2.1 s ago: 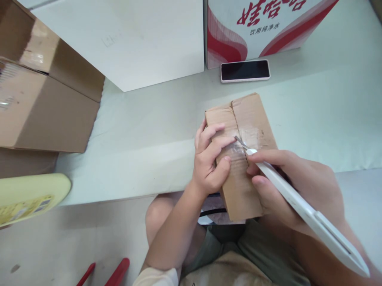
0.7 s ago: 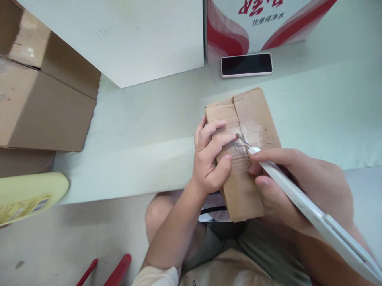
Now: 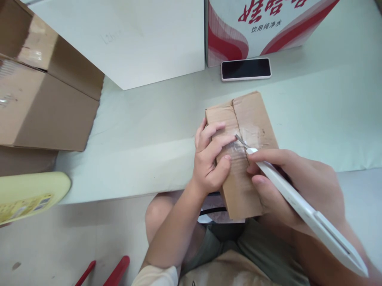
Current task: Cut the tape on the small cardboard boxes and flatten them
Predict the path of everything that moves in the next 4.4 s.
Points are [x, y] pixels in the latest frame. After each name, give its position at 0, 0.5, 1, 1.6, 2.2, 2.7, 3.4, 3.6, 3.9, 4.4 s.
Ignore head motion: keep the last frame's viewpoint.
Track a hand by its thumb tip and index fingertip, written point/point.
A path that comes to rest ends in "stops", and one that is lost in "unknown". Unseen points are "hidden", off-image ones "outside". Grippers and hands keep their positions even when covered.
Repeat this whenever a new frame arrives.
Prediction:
white utility knife: [303, 207] [310, 205] [340, 207] [313, 203] [312, 203] [311, 203] [313, 204] [313, 204] [315, 205] [318, 206]
right hand: [251, 174]/[243, 161] [256, 172]/[249, 161] [271, 175]/[262, 163] [258, 173]/[252, 164] [258, 174]/[253, 164] [257, 175]/[251, 164] [257, 175]/[252, 164] [259, 175]/[253, 165] [259, 175]/[254, 168] [262, 175]/[256, 169]

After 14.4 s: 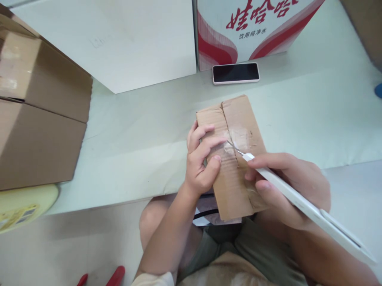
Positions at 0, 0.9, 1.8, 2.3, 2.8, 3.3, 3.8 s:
small brown cardboard box: [233, 156] [233, 156] [233, 156] [232, 157] [234, 157] [206, 150] [214, 142]
white utility knife: [302, 203] [303, 204] [305, 204] [302, 203] [323, 193] [271, 159] [276, 153]
left hand: [223, 158]/[226, 141] [223, 159]/[225, 141] [222, 158]/[226, 141] [222, 159]/[226, 141] [220, 157]/[223, 141] [176, 144]/[183, 130] [175, 138]/[179, 126]
right hand: [249, 177]/[242, 169] [249, 178]/[242, 171] [251, 180]/[244, 174] [251, 177]/[244, 170] [288, 181]/[276, 168] [249, 145]/[249, 141] [252, 144]/[254, 138]

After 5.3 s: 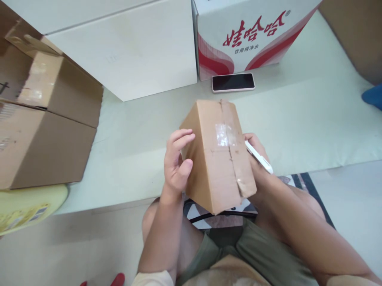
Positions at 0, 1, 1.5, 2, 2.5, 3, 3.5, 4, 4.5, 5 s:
white utility knife: [259, 157] [274, 165] [270, 168] [276, 173] [293, 179] [296, 180] [295, 176] [292, 174] stops
left hand: [189, 162]/[194, 138] [205, 163]/[216, 152] [206, 161]/[217, 153] [205, 160]/[217, 153] [203, 159]/[215, 152] [200, 159]/[213, 152] [199, 157]/[211, 150] stops
right hand: [232, 146]/[236, 144] [236, 147]/[236, 144] [236, 148]/[237, 146] [237, 153]/[235, 155] [248, 161]/[249, 164] [247, 167]/[249, 174] [250, 165]/[251, 172] [250, 162]/[250, 167] stops

